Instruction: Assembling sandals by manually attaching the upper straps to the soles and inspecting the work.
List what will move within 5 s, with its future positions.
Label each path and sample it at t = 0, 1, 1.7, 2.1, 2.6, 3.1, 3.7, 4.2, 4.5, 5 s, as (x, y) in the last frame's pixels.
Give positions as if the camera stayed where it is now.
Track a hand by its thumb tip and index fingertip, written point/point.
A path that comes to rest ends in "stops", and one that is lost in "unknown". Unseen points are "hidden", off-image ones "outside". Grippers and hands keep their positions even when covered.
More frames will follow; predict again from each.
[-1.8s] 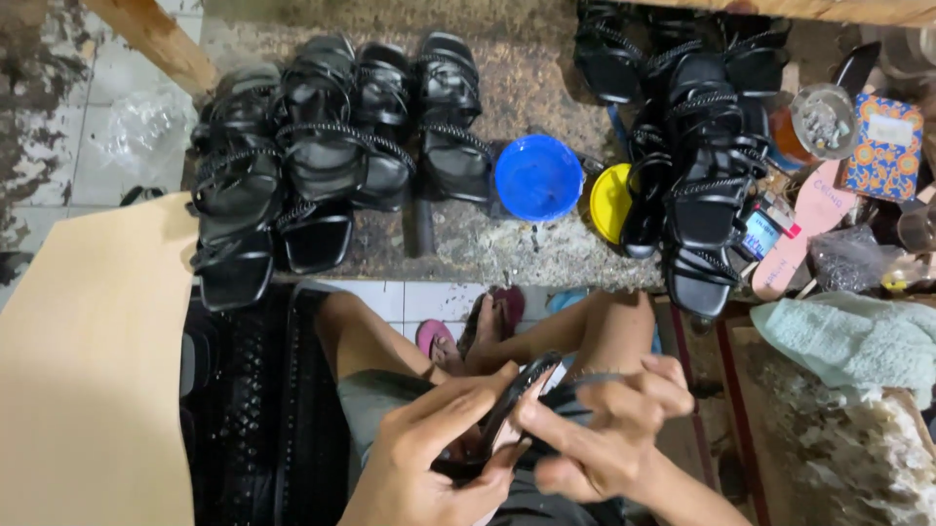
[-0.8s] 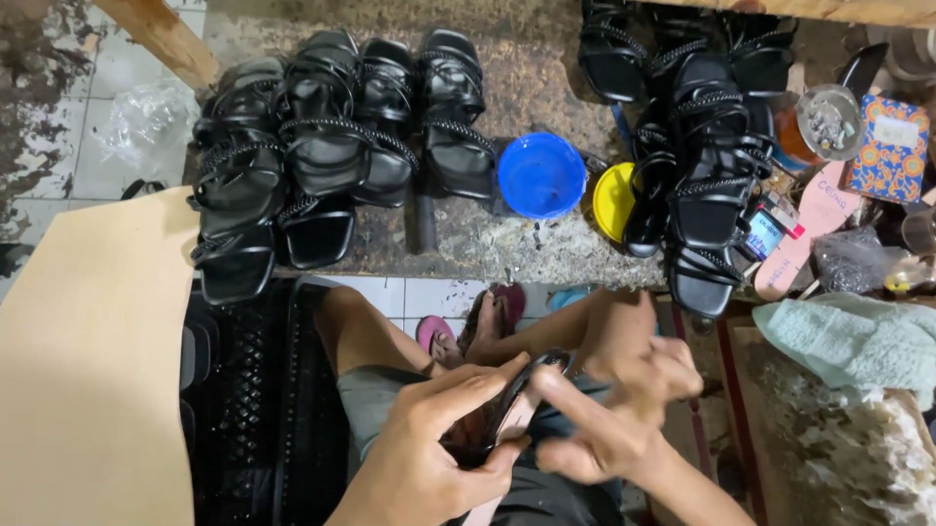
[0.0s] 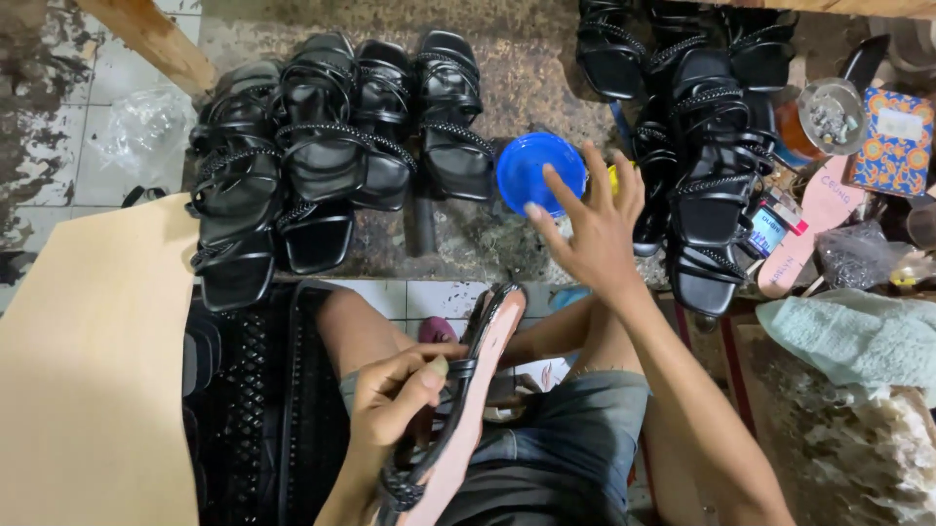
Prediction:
black strappy sandal with pink underside: (456, 409) (507, 433) (515, 436) (515, 433) (517, 439) (475, 410) (490, 407) (511, 430) stops
left hand: (438, 366)/(436, 401) (476, 422)/(486, 439) (489, 432)/(513, 412) (489, 438)/(513, 411) (493, 440)/(513, 425) (448, 393)/(471, 375) (448, 396)/(467, 409) (475, 423)/(502, 414) (483, 425)/(509, 405) (483, 426)/(507, 417)
right hand: (529, 212)/(540, 175) (554, 448)/(557, 370) (554, 459)/(567, 375) (537, 469)/(538, 413) (542, 471)/(541, 417) (545, 232)/(557, 200) (593, 373)/(564, 342) (550, 524)/(521, 453) (541, 506)/(516, 443) (556, 520)/(524, 451)

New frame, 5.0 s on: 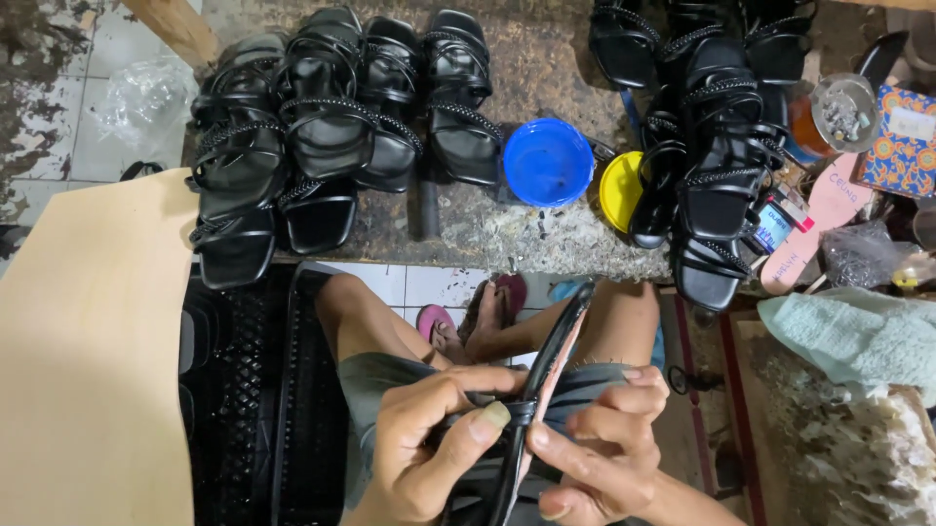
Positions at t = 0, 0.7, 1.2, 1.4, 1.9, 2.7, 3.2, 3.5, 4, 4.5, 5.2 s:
black strappy sandal with pink underside: (526, 412) (530, 411) (523, 405) (519, 402) (494, 418) (458, 348) (481, 338) (515, 354) (530, 360) stops
left hand: (495, 407)/(516, 401) (497, 408)/(518, 382) (487, 399)/(517, 379) (482, 396)/(509, 380) (469, 367)/(460, 406) (401, 386)/(432, 342) (463, 399)/(470, 351) (490, 418)/(496, 369) (527, 426)/(529, 387) (497, 419)/(523, 379) (492, 420)/(526, 381)
right hand: (564, 504)/(532, 435) (554, 507)/(528, 447) (558, 469)/(553, 397) (551, 484)/(529, 414) (596, 343)/(634, 242) (527, 204)/(541, 167) (599, 345)/(559, 297) (531, 493)/(510, 404) (563, 449)/(538, 370) (554, 485)/(528, 410) (548, 493)/(532, 423)

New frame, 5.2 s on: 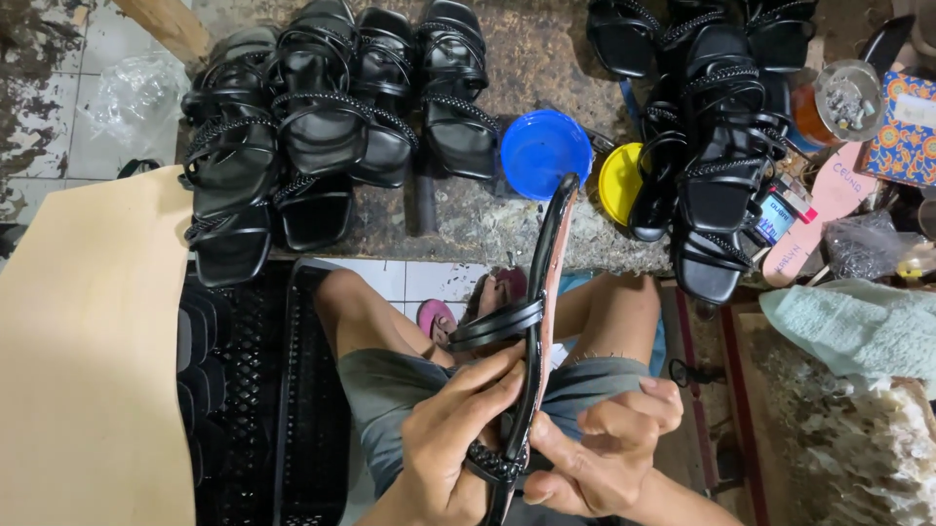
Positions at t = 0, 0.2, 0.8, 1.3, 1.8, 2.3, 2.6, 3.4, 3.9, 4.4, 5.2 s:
black strappy sandal with pink underside: (532, 351) (532, 351) (542, 352) (534, 356) (524, 356) (544, 361) (530, 356) (482, 328) (522, 328) (525, 341) (534, 349)
left hand: (490, 417)/(525, 377) (489, 418)/(525, 374) (502, 416)/(531, 374) (499, 401)/(527, 357) (502, 393)/(524, 347) (509, 401)/(538, 356) (511, 386)/(531, 344) (473, 346)/(477, 306) (504, 359)/(526, 313) (513, 362)/(526, 325) (511, 373)/(533, 328)
right hand: (547, 489)/(531, 419) (537, 498)/(529, 437) (557, 503)/(531, 447) (551, 503)/(529, 429) (533, 495)/(523, 423) (562, 501)/(540, 432) (539, 482)/(526, 413) (555, 207)/(558, 190) (536, 469)/(509, 392) (552, 508)/(521, 467) outside/(512, 465)

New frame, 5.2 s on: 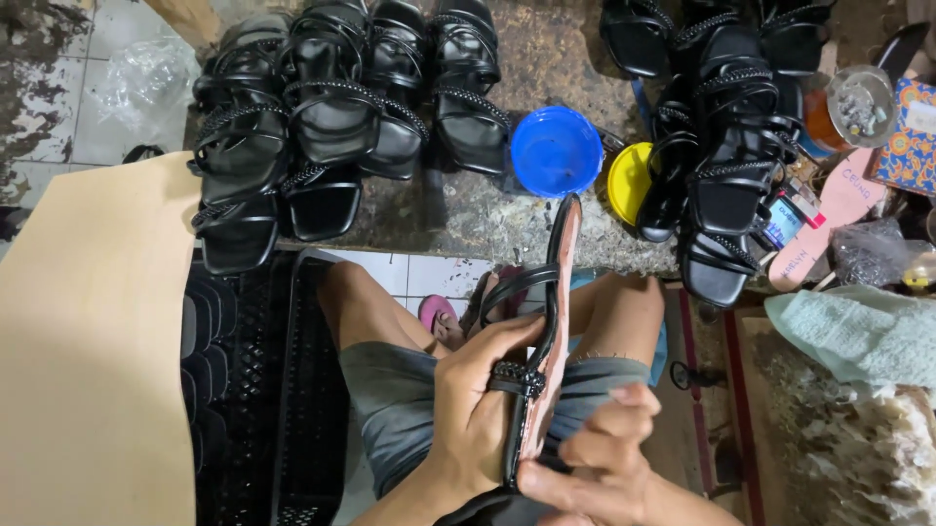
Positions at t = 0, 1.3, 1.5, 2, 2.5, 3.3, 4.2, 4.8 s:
black strappy sandal with pink underside: (547, 343) (546, 348) (548, 339) (558, 336) (557, 332) (445, 342) (497, 377) (465, 316)
left hand: (524, 366)/(546, 322) (522, 349)/(551, 323) (520, 348)/(545, 319) (514, 385)/(550, 332) (516, 404)/(540, 345) (430, 330)/(444, 302) (483, 352)/(524, 330) (447, 297)/(482, 321)
right hand: (554, 523)/(521, 458) (528, 499)/(508, 430) (541, 502)/(519, 425) (566, 488)/(541, 416) (567, 495)/(551, 417) (558, 192)/(575, 163) (604, 333)/(574, 267) (484, 469)/(486, 375)

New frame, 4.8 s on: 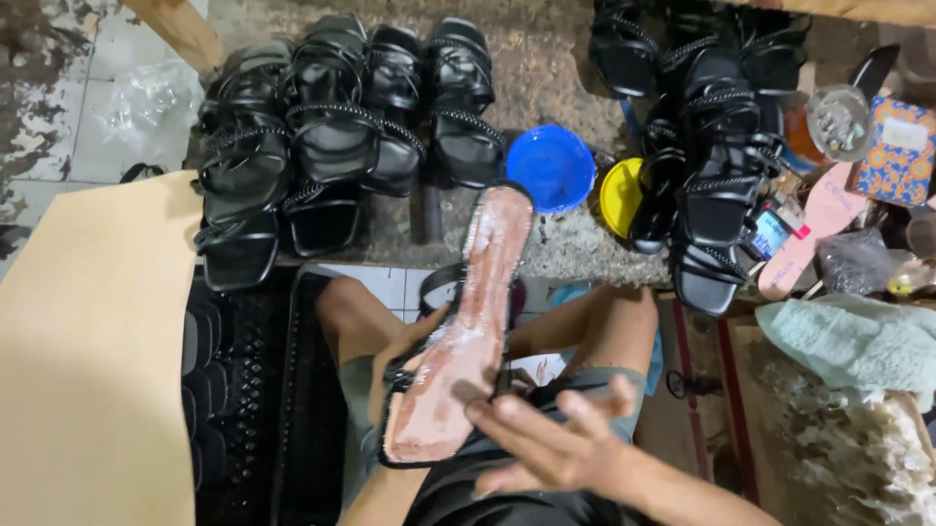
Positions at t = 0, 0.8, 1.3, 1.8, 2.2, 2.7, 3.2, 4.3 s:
black strappy sandal with pink underside: (462, 333) (454, 335) (485, 322) (480, 319) (489, 316) (462, 314) (477, 341) (492, 364)
left hand: (444, 315)/(478, 337) (435, 316)/(456, 296) (470, 295)/(497, 286) (451, 329)/(461, 290) (464, 301)/(518, 295) (441, 305)/(509, 293) (451, 331)/(515, 341) (474, 335)/(504, 334)
right hand: (483, 484)/(484, 391) (549, 218)/(565, 191) (475, 492)/(470, 386) (479, 496)/(480, 377) (482, 485)/(480, 370) outside/(474, 392) (487, 484)/(491, 367) (578, 382)/(591, 282)

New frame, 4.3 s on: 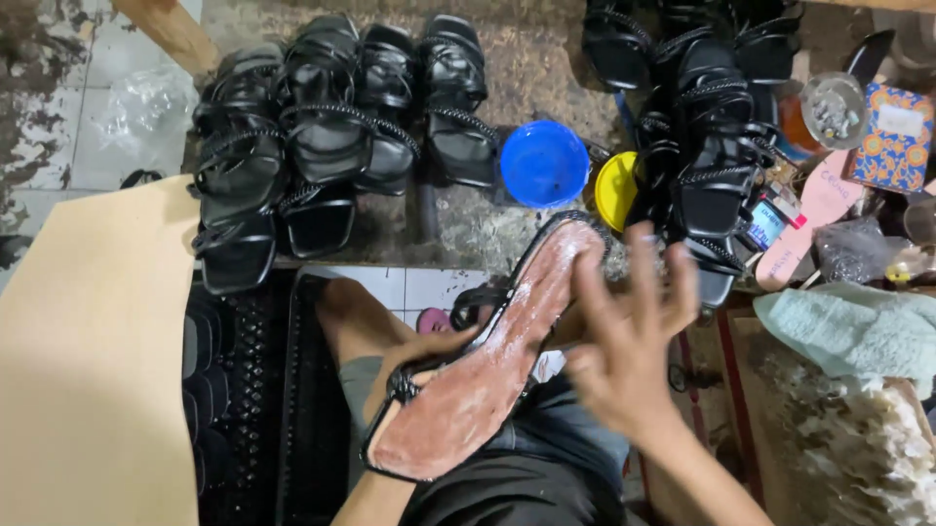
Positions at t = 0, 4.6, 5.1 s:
right hand: (568, 372)/(580, 274) (509, 350)/(523, 316) (510, 337)/(506, 323)

